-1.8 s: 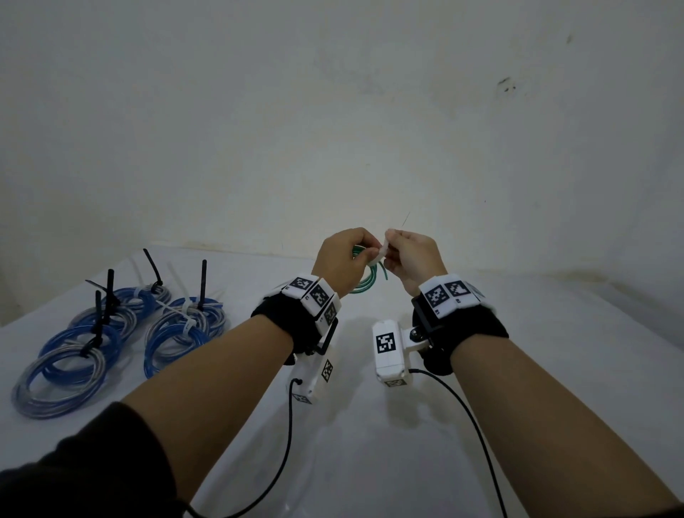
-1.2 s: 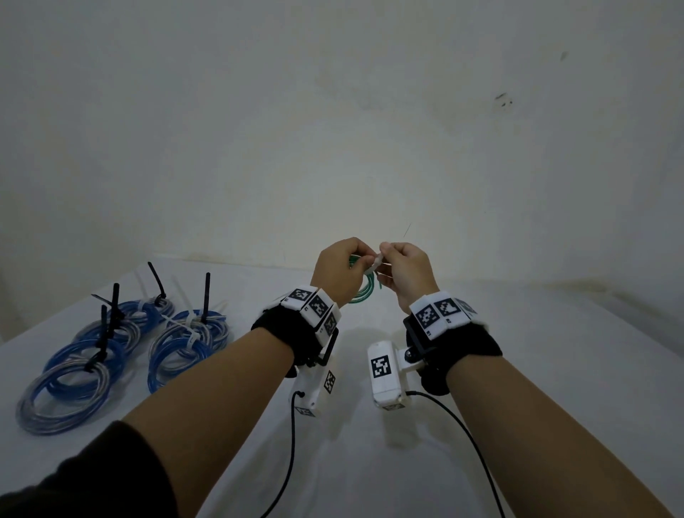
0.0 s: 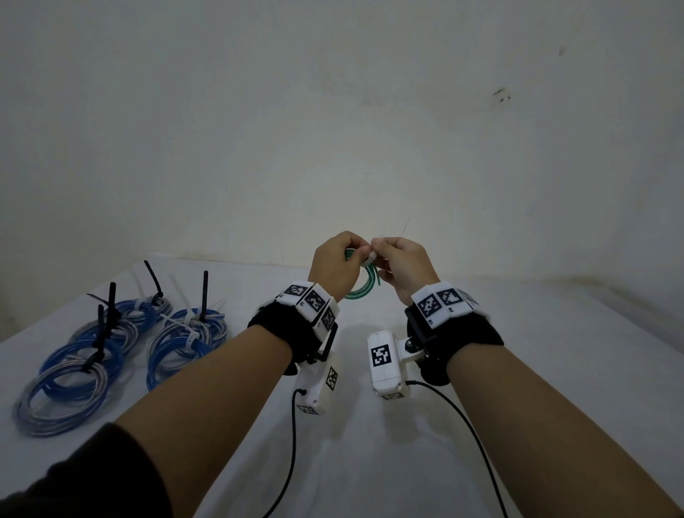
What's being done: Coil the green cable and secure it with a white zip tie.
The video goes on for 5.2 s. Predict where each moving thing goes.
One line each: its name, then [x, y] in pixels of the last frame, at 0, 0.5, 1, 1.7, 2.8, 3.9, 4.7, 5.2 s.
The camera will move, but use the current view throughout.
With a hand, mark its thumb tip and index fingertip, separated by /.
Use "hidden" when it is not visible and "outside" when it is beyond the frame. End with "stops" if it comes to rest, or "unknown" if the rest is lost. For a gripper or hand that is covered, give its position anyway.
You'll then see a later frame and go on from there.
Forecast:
coiled green cable: [361, 277] [355, 275] [354, 280] [352, 278] [340, 268] [346, 271] [355, 276] [348, 284]
white zip tie: [371, 257] [367, 256] [368, 260] [362, 253] [346, 243] [352, 246] [354, 236] [355, 234]
left hand: [366, 246]/[368, 249] [359, 246]/[361, 250] [364, 255]/[365, 255] [358, 251]/[357, 253] [341, 234]/[342, 234] [346, 241]/[345, 241] [342, 250]/[352, 244] [344, 253]/[345, 257]
right hand: [373, 242]/[372, 246] [370, 241]/[367, 244] [368, 252]/[365, 253] [363, 252]/[361, 255] [353, 252]/[345, 244] [358, 257]/[357, 250] [362, 254]/[352, 255] [355, 254]/[353, 252]

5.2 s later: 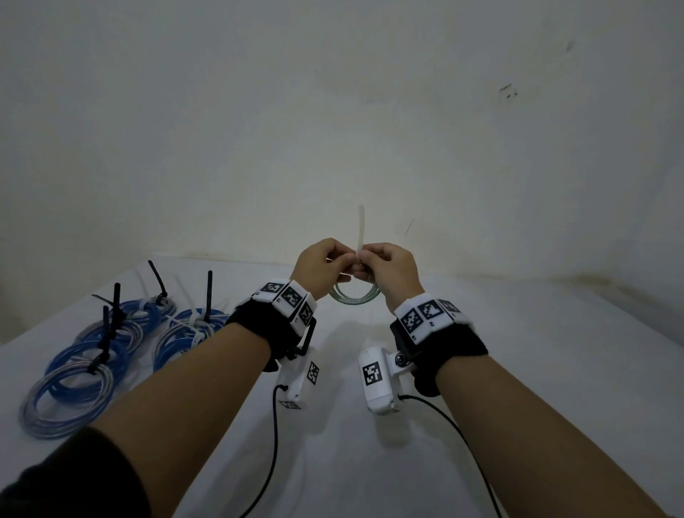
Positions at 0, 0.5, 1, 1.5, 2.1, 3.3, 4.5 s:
coiled green cable: [355, 284] [338, 301] [303, 315] [284, 314] [245, 323] [200, 344] [167, 393]
white zip tie: [361, 233] [350, 250] [317, 260] [297, 262] [265, 267] [220, 298] [188, 340]
left hand: [351, 253]/[352, 257] [339, 268]/[333, 271] [301, 277]/[296, 284] [284, 279]/[284, 282] [248, 289]/[243, 295] [200, 320]/[204, 315] [177, 346]/[182, 345]
right hand: [362, 254]/[360, 252] [346, 265]/[343, 268] [314, 278]/[310, 281] [293, 276]/[289, 277] [250, 297]/[249, 300] [208, 327]/[204, 332] [180, 365]/[190, 374]

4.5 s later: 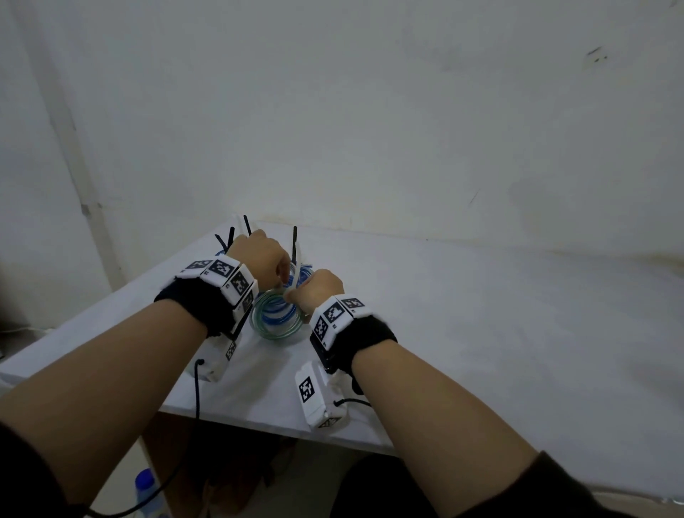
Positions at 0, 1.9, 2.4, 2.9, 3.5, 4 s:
coiled green cable: [279, 315] [262, 319] stops
left hand: [285, 278]/[288, 279] [256, 298]/[263, 288] [259, 297]/[261, 280] [255, 300]/[259, 288] stops

